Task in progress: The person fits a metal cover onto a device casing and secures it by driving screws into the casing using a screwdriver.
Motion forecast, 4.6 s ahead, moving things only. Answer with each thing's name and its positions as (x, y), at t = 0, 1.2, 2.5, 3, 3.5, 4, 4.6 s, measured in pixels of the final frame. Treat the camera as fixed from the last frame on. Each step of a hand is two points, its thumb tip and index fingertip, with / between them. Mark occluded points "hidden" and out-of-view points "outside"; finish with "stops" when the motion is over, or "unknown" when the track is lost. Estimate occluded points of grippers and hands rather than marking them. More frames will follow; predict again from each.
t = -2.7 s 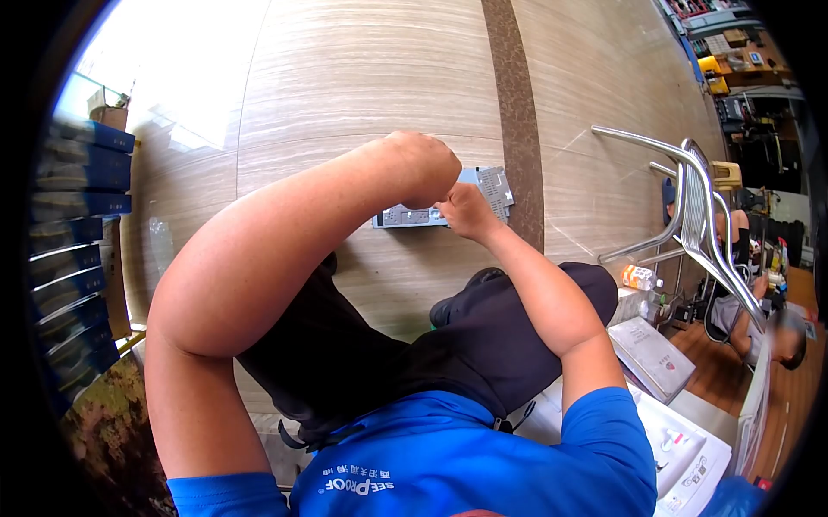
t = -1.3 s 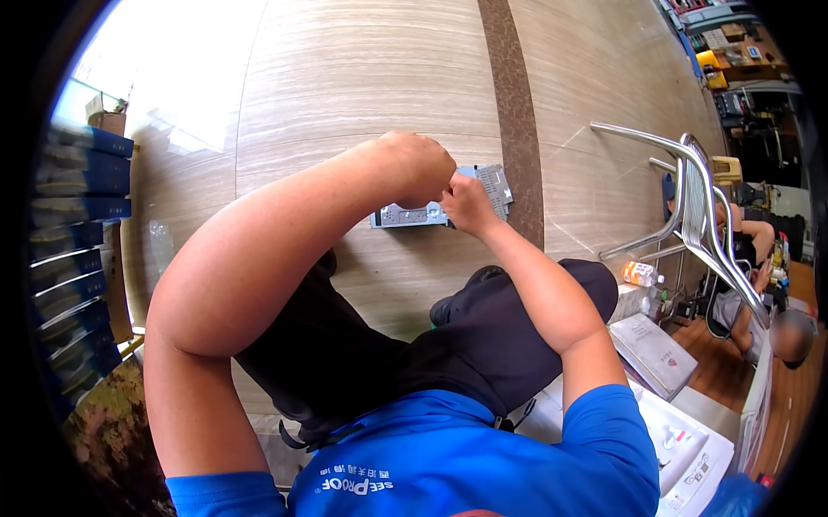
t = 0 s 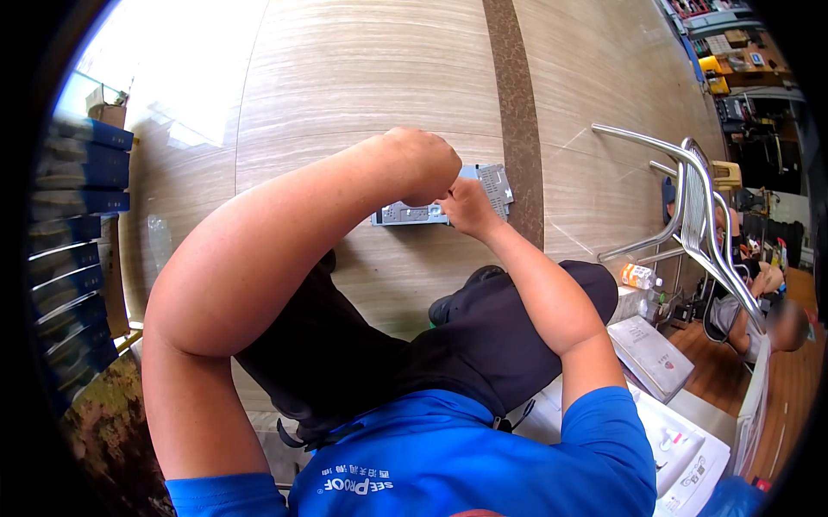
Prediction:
left hand: (429, 191)/(428, 180) (430, 194)/(426, 179) (434, 196)/(429, 181) (432, 196)/(427, 181) (428, 193)/(426, 180) (430, 194)/(426, 181) (441, 203)/(435, 182)

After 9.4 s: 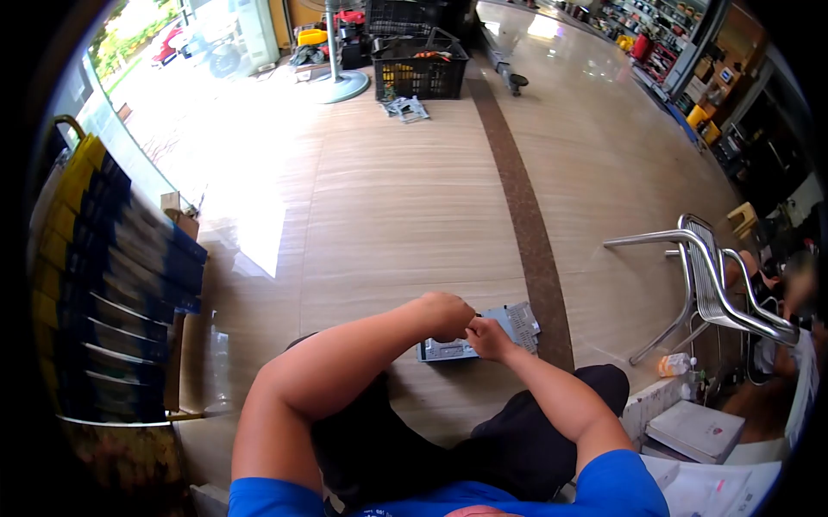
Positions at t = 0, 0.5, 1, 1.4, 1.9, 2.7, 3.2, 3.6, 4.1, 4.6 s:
left hand: (460, 337)/(457, 326) (461, 337)/(458, 325) (459, 335)/(458, 325) (461, 338)/(456, 327) (460, 336)/(457, 324) (438, 341)/(445, 309) (399, 488)/(403, 467) (379, 484)/(391, 467) stops

